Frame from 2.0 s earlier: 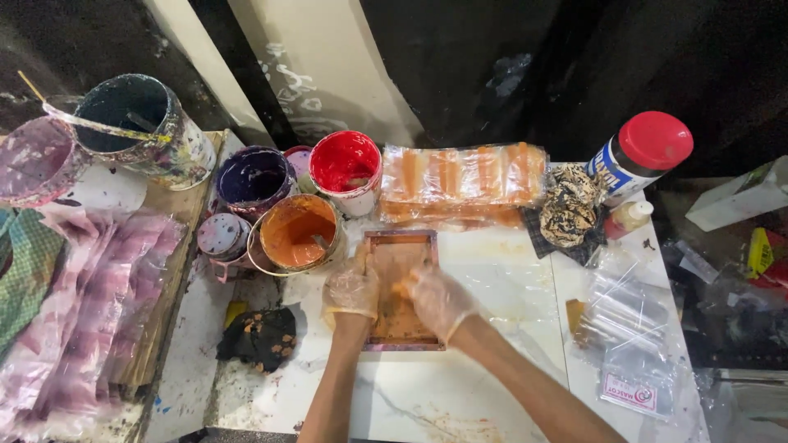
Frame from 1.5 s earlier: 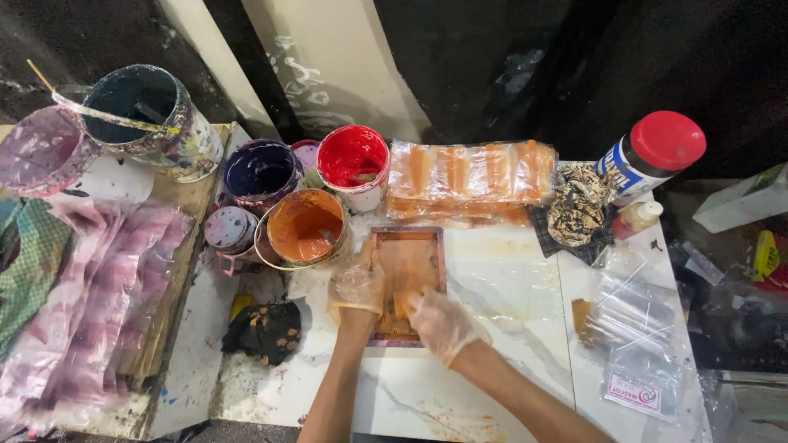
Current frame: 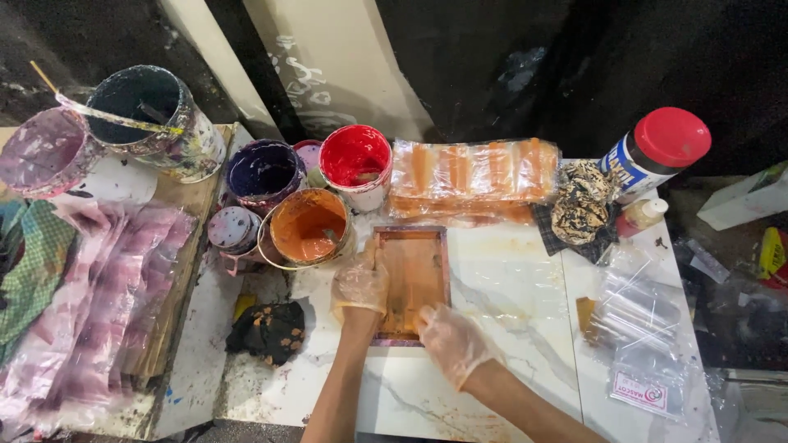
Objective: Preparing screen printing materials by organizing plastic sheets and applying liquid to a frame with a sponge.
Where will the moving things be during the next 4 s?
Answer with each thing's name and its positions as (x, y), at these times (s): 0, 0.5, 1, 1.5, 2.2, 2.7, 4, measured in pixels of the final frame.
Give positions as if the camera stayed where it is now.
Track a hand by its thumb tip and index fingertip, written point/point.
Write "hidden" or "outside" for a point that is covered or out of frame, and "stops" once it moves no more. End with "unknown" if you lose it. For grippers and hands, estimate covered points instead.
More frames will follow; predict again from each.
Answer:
small yellow-orange squeegee: (420, 321) (404, 252) (407, 270) (407, 316) (410, 297) (401, 316) (407, 251)
right hand: (455, 341)/(436, 318) (417, 257)/(412, 265) (417, 277)/(413, 284) (443, 342)/(424, 323) (432, 307)/(433, 312) (412, 307)/(417, 325) (421, 255)/(419, 256)

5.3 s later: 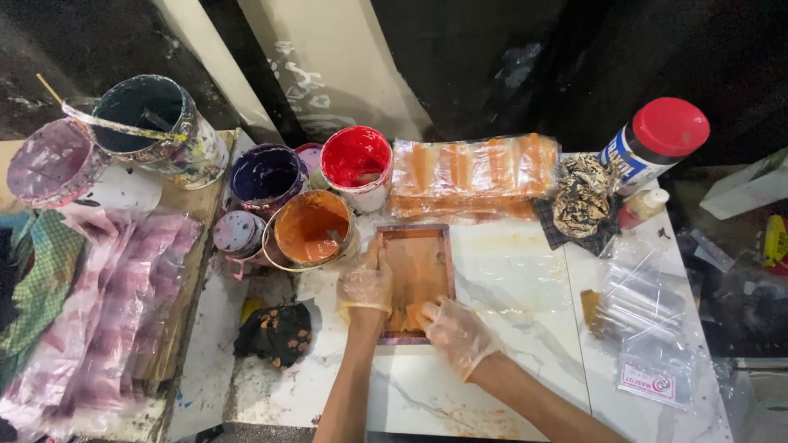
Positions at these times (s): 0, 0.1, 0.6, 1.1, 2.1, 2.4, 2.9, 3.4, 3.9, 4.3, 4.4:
small yellow-orange squeegee: (420, 315) (422, 303) (417, 281) (409, 255) (411, 254) (422, 310) (407, 239) (417, 296) (409, 265) (419, 300) (424, 317)
right hand: (439, 323)/(441, 330) (440, 314)/(442, 317) (435, 299)/(428, 294) (423, 262)/(418, 263) (421, 262)/(416, 264) (444, 325)/(441, 321) (412, 239)/(415, 245) (437, 305)/(434, 311) (420, 265)/(416, 271) (428, 316)/(426, 317) (430, 331)/(432, 333)

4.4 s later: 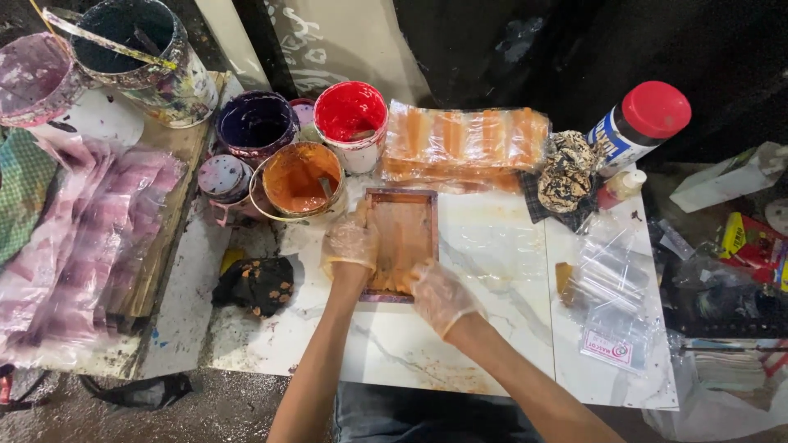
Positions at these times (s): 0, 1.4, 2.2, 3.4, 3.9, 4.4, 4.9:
small wooden printing screen frame: (400, 245) (400, 243) (456, 200) (403, 252) (405, 247) (438, 224) (407, 245)
small yellow-orange squeegee: (408, 278) (413, 202) stops
left hand: (372, 213)/(367, 213) (379, 208)/(372, 205) (427, 172)/(410, 157) (371, 217)/(352, 218) (382, 217)/(374, 217) (413, 193)/(402, 179) (394, 210)/(370, 214)
right hand: (413, 292)/(414, 296) (487, 196)/(473, 167) (511, 183)/(515, 175) (431, 254)/(442, 259) (428, 253)/(439, 260) (463, 237)/(468, 234) (436, 249)/(441, 250)

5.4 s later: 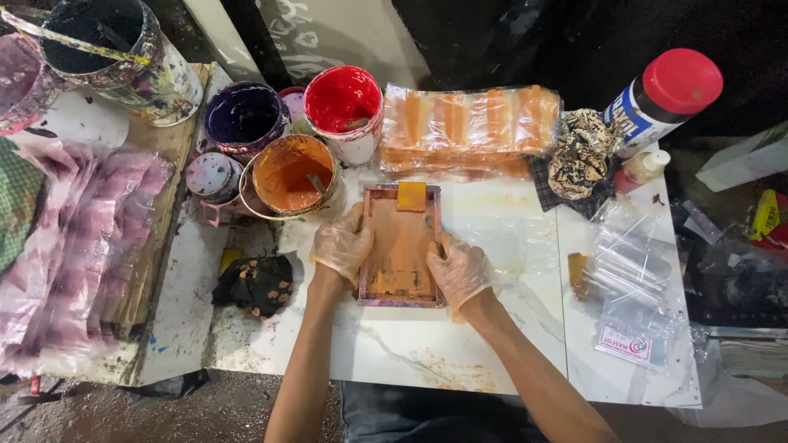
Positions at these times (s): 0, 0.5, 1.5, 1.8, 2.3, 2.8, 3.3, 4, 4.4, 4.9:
orange paint bucket with wire handle: (294, 176) (294, 176) (294, 176) (294, 176) (293, 180) (304, 180) (316, 190) (317, 191) (307, 186) (311, 177)
paint stirring stick: (316, 183) (316, 183) (316, 183) (316, 183) (313, 188) (328, 180) (344, 183) (358, 182) (410, 158) (422, 181)
left hand: (375, 222)/(367, 218) (371, 221)/(363, 219) (353, 230)/(346, 231) (336, 228)/(328, 230) (270, 212)/(270, 209) (294, 208)/(288, 207) (308, 219)/(294, 221) (307, 223)/(291, 226) (298, 221)/(286, 224) (302, 212)/(290, 216)
right hand: (432, 250)/(441, 253) (430, 248)/(441, 256) (429, 191)/(427, 182) (385, 195)/(387, 174) (304, 190)/(305, 177) (319, 178)/(321, 169) (344, 178)/(345, 172) (376, 171)/(375, 184) (468, 147)/(460, 166) (445, 154)/(446, 169)

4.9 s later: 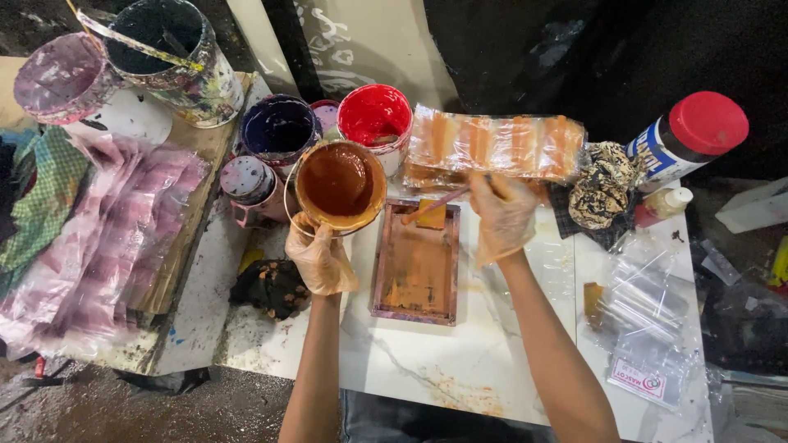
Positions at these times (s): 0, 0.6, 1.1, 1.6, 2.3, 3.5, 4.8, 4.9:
orange paint bucket with wire handle: (339, 186) (343, 190) (344, 190) (341, 191) (342, 192) (342, 191) (353, 201) (351, 201)
paint stirring stick: (446, 198) (429, 202) (413, 209) (412, 211) (416, 210) (438, 190) (384, 215) (387, 212)
left hand: (329, 219)/(316, 222) (334, 220)/(321, 223) (334, 222)/(321, 224) (332, 224)/(320, 226) (333, 220)/(322, 223) (334, 220)/(320, 223) (339, 234)/(338, 243) (339, 231)/(338, 240)
right hand: (472, 173)/(471, 188) (423, 198)/(425, 192) (408, 210)/(406, 202) (410, 210)/(407, 203) (424, 203)/(417, 203) (454, 165)/(454, 171) (381, 212)/(389, 203) (390, 206)/(393, 202)

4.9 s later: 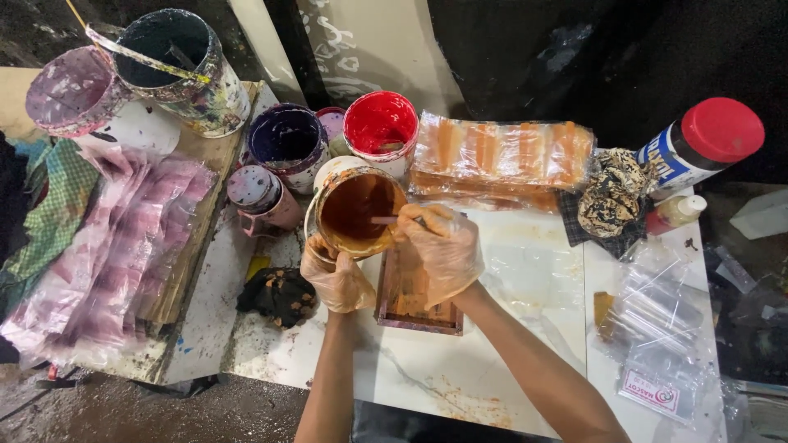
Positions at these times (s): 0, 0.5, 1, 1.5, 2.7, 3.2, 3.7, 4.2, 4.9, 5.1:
orange paint bucket with wire handle: (358, 209) (344, 203) (341, 202) (344, 201) (347, 202) (352, 203) (359, 204) (336, 190) stops
paint stirring stick: (394, 220) (435, 187) (449, 197) (427, 213) (434, 210) (458, 184) (394, 216) (373, 188) stops
left hand: (346, 239)/(345, 248) (334, 238)/(322, 243) (332, 236)/(320, 240) (335, 234)/(323, 245) (337, 237)/(324, 237) (340, 234)/(329, 237) (346, 231)/(336, 235) (327, 220)/(320, 217) (391, 226)/(398, 223) (395, 228)/(397, 218)
right hand: (397, 216)/(400, 212) (478, 171)/(479, 176) (470, 174)/(472, 177) (437, 207)/(430, 205) (445, 197)/(434, 203) (517, 154)/(506, 159) (409, 212)/(407, 184) (465, 171)/(448, 173) (447, 197)/(447, 188) (442, 214)/(443, 207)

